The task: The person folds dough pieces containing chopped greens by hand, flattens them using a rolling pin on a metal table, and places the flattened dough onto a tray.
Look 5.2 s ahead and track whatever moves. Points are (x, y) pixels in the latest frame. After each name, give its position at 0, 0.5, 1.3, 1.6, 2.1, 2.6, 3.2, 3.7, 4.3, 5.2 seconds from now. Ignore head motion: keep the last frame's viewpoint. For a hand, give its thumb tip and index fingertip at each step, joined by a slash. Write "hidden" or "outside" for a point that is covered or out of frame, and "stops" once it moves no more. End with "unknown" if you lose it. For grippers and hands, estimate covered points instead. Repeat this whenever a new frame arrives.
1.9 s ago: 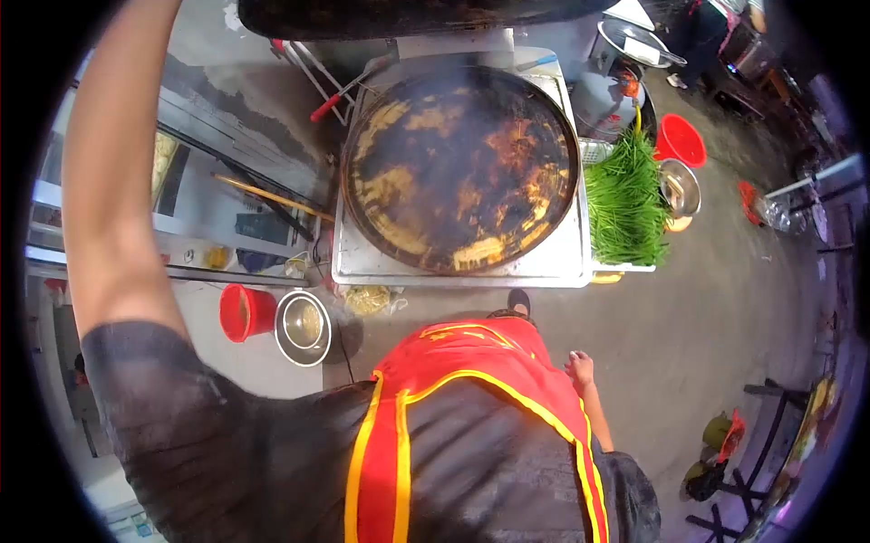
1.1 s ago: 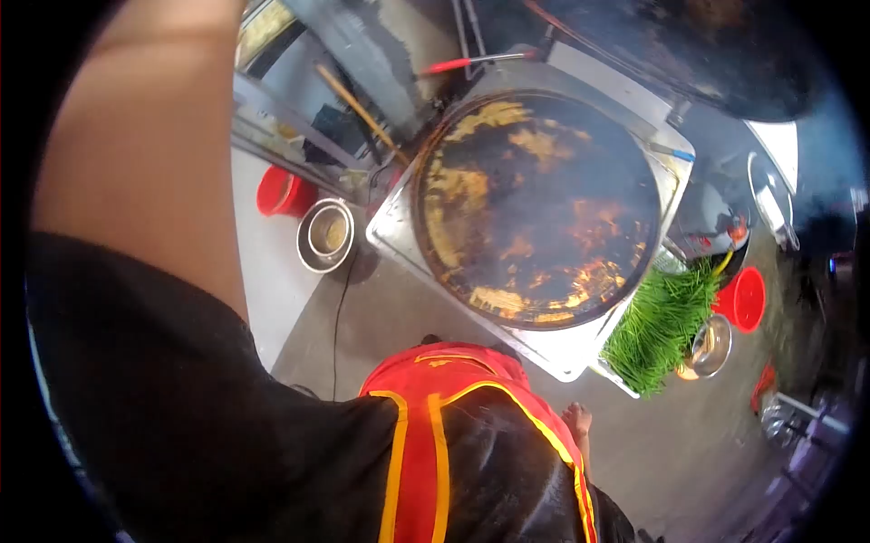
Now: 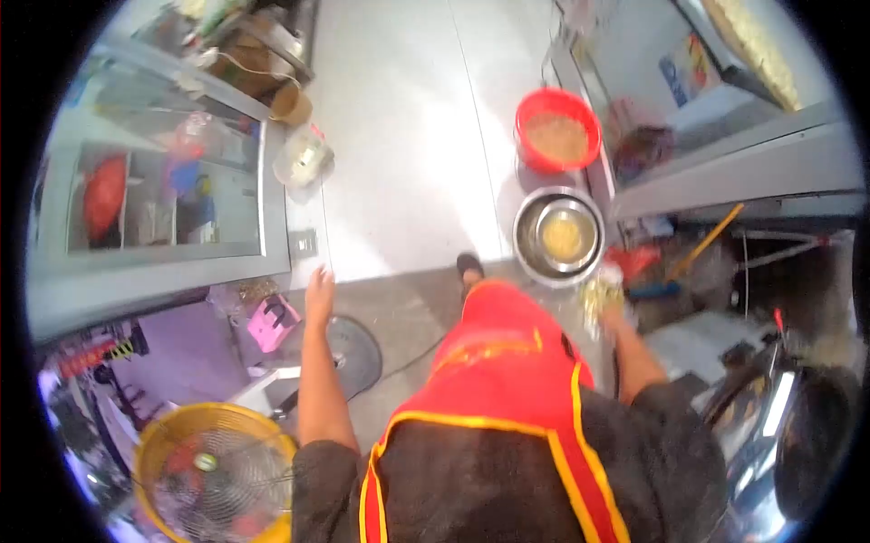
left hand: (329, 273)/(323, 264) (286, 243)/(289, 251) outside outside outside outside outside outside outside outside
right hand: (594, 305)/(599, 291) (525, 157)/(527, 153) outside outside outside outside outside outside outside outside

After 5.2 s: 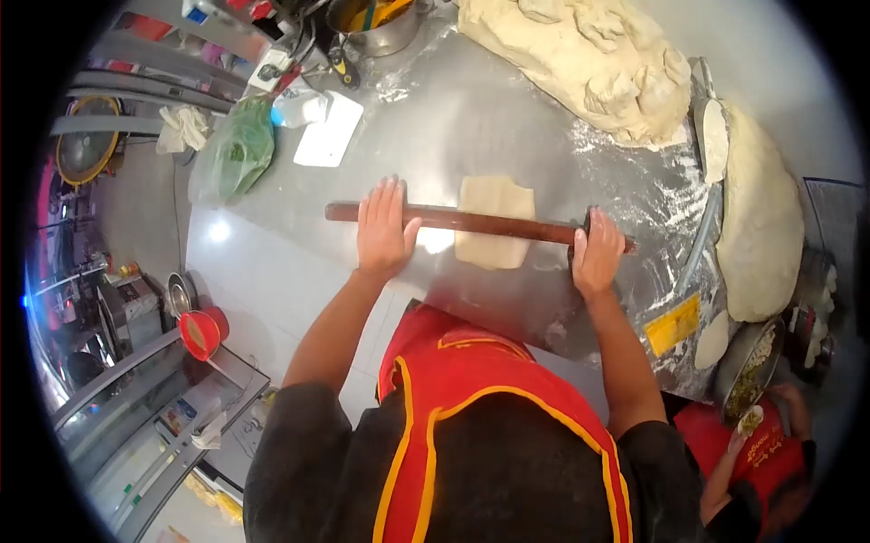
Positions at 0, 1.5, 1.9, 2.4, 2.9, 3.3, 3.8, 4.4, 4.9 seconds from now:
long reddish-brown wooden rolling pin: (483, 224) (478, 224) (460, 226) (364, 159) (368, 151) (368, 151) (368, 151) (383, 206) (468, 297)
folded rectangular dough piece: (495, 221) (495, 221) (495, 221) (498, 226) (604, 344) (536, 264) (513, 224) (514, 227) (502, 219)
left hand: (417, 214)/(402, 180) (414, 198)/(393, 164) (376, 261)/(365, 245) (365, 215)/(339, 189) (567, 350)/(565, 340) (501, 236)/(494, 223) (460, 189)/(452, 155) (354, 279)/(345, 275) (433, 372)/(421, 365)
right hand: (579, 228)/(595, 205) (572, 211)/(592, 182) (584, 220)/(600, 195) (503, 196)/(502, 174) (634, 340)/(637, 339) (571, 270)/(580, 264) (567, 252)/(584, 240) (507, 232)/(521, 194) (489, 233)/(473, 202)

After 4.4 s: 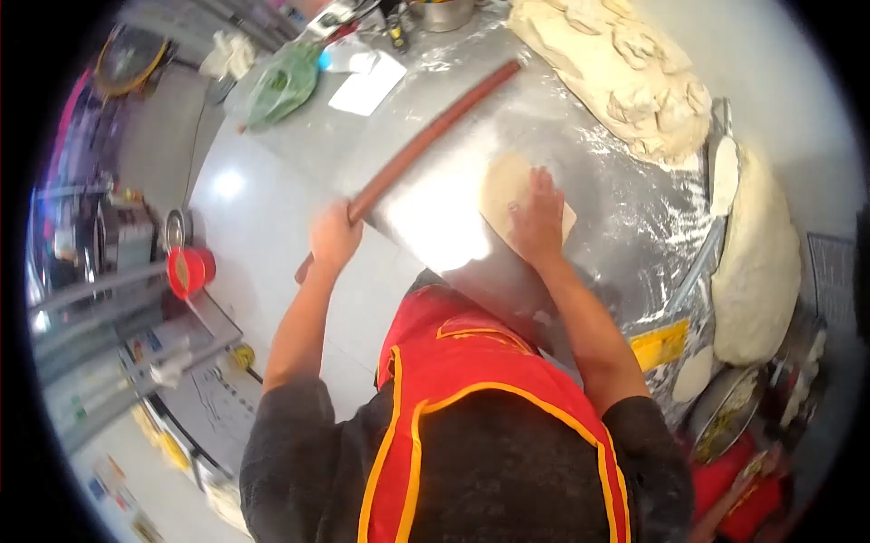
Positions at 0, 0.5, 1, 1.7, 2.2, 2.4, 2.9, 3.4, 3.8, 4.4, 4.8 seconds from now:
long reddish-brown wooden rolling pin: (401, 162) (463, 265) (425, 245) (450, 261) (507, 301) (503, 309) (440, 249) (389, 166) (386, 108) stops
folded rectangular dough piece: (521, 206) (510, 198) (510, 198) (510, 198) (510, 198) (510, 198) (510, 198) (510, 198) (515, 201) (514, 206) (320, 339)
left hand: (356, 219)/(349, 214) (410, 335)/(400, 326) (377, 317)/(369, 312) (397, 335)/(386, 330) (457, 368)/(441, 363) (456, 367)/(439, 362) (390, 318)/(376, 316) (339, 219)/(327, 212) (467, 154)/(454, 137) (477, 191)/(480, 174) (291, 366)/(292, 349)
right hand: (514, 205)/(534, 172) (497, 204)/(488, 170) (463, 162)/(455, 132) (486, 171)/(484, 142) (556, 253)/(558, 223) (564, 269)/(569, 235) (479, 180)/(469, 150) (571, 203)/(592, 189) (553, 231)/(562, 230) (534, 212)/(533, 196) (331, 323)/(323, 309)

